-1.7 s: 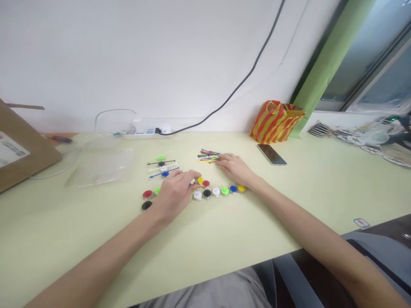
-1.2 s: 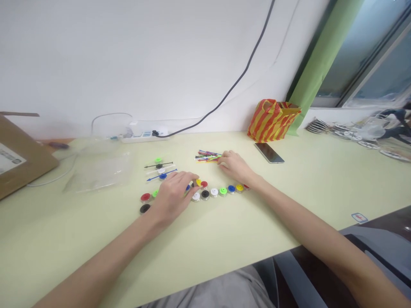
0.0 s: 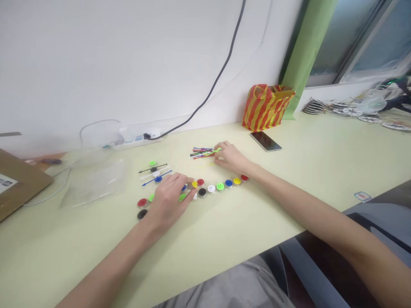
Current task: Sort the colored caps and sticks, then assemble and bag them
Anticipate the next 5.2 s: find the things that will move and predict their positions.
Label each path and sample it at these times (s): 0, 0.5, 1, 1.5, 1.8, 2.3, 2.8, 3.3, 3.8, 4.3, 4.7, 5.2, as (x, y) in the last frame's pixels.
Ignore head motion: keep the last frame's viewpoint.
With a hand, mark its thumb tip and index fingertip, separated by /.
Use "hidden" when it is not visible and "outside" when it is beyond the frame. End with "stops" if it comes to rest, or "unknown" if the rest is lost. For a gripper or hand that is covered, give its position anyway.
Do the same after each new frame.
yellow round cap: (195, 184) (195, 185) (195, 185) (194, 184) (193, 183) (192, 184) (192, 187) (192, 190) (191, 191) (191, 184) (202, 162) (146, 158)
yellow arrow stick: hidden hidden (202, 167) (203, 166) (188, 171) (187, 181) (188, 185) (189, 188) (189, 189) (191, 182) (198, 161) (144, 156)
left hand: (193, 187)/(194, 185) (194, 187)/(194, 187) (194, 187)/(194, 186) (193, 187)/(193, 185) (197, 187)/(193, 186) (197, 187)/(193, 187) (198, 194)/(191, 194) (191, 191)/(193, 195) (186, 193)/(197, 185) (195, 189)/(195, 183) (195, 189)/(193, 173) (189, 198)/(196, 198)
right hand: (214, 161)/(214, 162) (212, 167)/(212, 170) (208, 170)/(208, 171) (209, 164)/(209, 167) (195, 173)/(198, 169) (189, 183)/(194, 181) (192, 187)/(192, 186) (192, 190)/(194, 189) (191, 191)/(194, 192) (191, 182)/(192, 184) (199, 163)/(202, 166) (145, 155)/(147, 157)

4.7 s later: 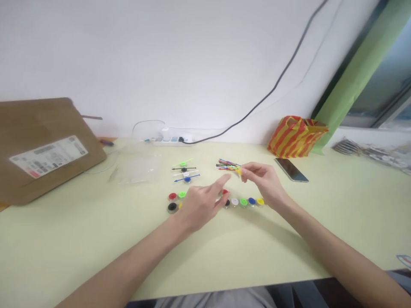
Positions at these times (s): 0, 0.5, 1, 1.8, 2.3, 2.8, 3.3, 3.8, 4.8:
yellow round cap: (239, 171) (182, 156) (181, 161) stops
yellow arrow stick: (237, 169) (182, 154) (181, 160) stops
red round cap: (225, 193) (225, 193) (225, 193) (225, 193) (228, 190) (235, 183) (225, 184) (227, 188) (228, 184)
red arrow stick: hidden hidden hidden (236, 169) (236, 169) (236, 169) (236, 169) (235, 169) (224, 179)
left hand: (228, 194)/(232, 179) (221, 201)/(225, 202) (222, 204)/(224, 207) (229, 213)/(231, 220) (226, 204)/(230, 210) (225, 192)/(232, 189) (225, 189)/(227, 186) (226, 190)/(231, 188) (228, 188)/(224, 188)
right hand: (238, 172)/(237, 175) (183, 154)/(183, 155) (186, 155)/(186, 157) (229, 188)/(228, 192) (230, 189)/(232, 193) (235, 183)/(237, 186) (231, 179)/(228, 185) (243, 173)/(240, 173) (231, 181)/(229, 186)

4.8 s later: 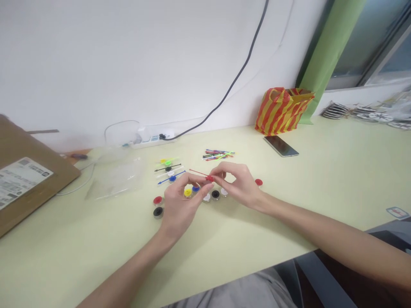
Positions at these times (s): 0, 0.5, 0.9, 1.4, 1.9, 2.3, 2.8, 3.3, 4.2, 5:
red round cap: (210, 179) (206, 179) (203, 179) (210, 182) (211, 184) (210, 187) (210, 178) (206, 180) (211, 185) (167, 152)
red arrow stick: (204, 175) (203, 174) (204, 174) (209, 178) (208, 180) (209, 183) (210, 175) (205, 179) (210, 187) (164, 151)
left hand: (210, 184)/(206, 185) (209, 184)/(203, 185) (208, 183)/(202, 187) (213, 189)/(209, 190) (213, 190)/(211, 196) (211, 191)/(209, 198) (210, 190)/(208, 172) (205, 188)/(210, 176) (202, 196)/(202, 164) (204, 203)/(218, 180)
right hand: (211, 176)/(212, 181) (212, 177)/(209, 181) (211, 187)/(207, 182) (214, 185)/(212, 185) (214, 186)/(211, 187) (214, 189)/(212, 191) (216, 179)/(210, 181) (218, 180)/(204, 184) (213, 183)/(212, 186) (166, 152)/(167, 152)

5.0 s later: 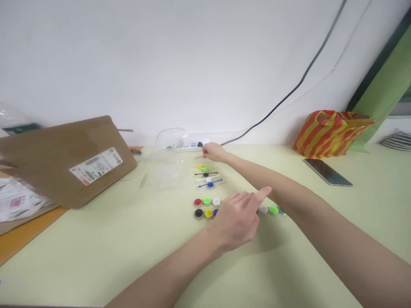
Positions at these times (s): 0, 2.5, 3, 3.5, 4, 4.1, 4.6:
red arrow stick: (202, 156) (222, 159) stops
small clear plastic bag: (164, 174) (164, 174) (169, 172) (190, 158) (249, 161) (249, 162) (240, 192)
left hand: (251, 211)/(271, 191) (174, 173)/(174, 156) (175, 174)/(173, 170) (187, 167)/(200, 154) (238, 192)/(255, 192) (232, 190)/(253, 188) (220, 180)/(223, 179)
right hand: (205, 157)/(206, 157) (297, 183)/(288, 185) (294, 186)/(286, 189) (291, 180)/(282, 181) (266, 168)/(262, 161) (265, 171)/(265, 171) (264, 186)/(266, 188)

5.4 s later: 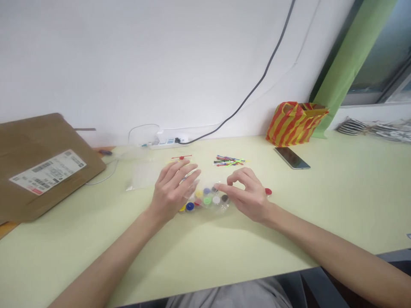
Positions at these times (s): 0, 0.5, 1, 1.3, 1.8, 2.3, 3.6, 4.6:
small clear plastic bag: (207, 195) (201, 187) (200, 187) (189, 177) (200, 176) (205, 181) (179, 170) (177, 173)
blue cap with arrow stick: (185, 180) (185, 180) (185, 180) (185, 180) (185, 180) (185, 180) (185, 180) (179, 164)
left hand: (195, 181)/(204, 172) (183, 177)/(202, 165) (178, 178)/(200, 161) (173, 173)/(190, 155) (185, 174)/(195, 164) (182, 180)/(208, 167) (172, 176)/(170, 152) (178, 180)/(171, 155)
right hand: (229, 184)/(215, 188) (223, 188)/(207, 178) (225, 189)/(213, 186) (227, 185)/(217, 185) (225, 190)/(216, 192) (218, 196)/(202, 187) (197, 176)/(195, 174) (189, 153)/(186, 160)

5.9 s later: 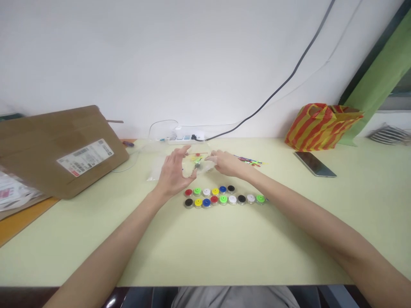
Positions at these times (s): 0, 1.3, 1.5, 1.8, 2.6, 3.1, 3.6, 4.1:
small clear plastic bag: (195, 165) (196, 167) (189, 166) (171, 154) (193, 163) (195, 164) (195, 171) (171, 155)
black cap with arrow stick: (197, 166) (197, 166) (197, 166) (197, 166) (208, 153) (216, 143) (200, 167) (171, 159)
left hand: (195, 170)/(192, 147) (203, 173)/(198, 148) (197, 169)/(189, 144) (183, 155)/(170, 141) (190, 168)/(187, 144) (192, 171)/(191, 146) (197, 173)/(200, 147) (183, 156)/(164, 137)
right hand: (218, 165)/(210, 165) (205, 157)/(199, 165) (207, 147)/(196, 152) (216, 152)/(204, 150) (204, 167)/(198, 166) (219, 150)/(218, 147) (210, 163)/(199, 165) (209, 157)/(202, 156)

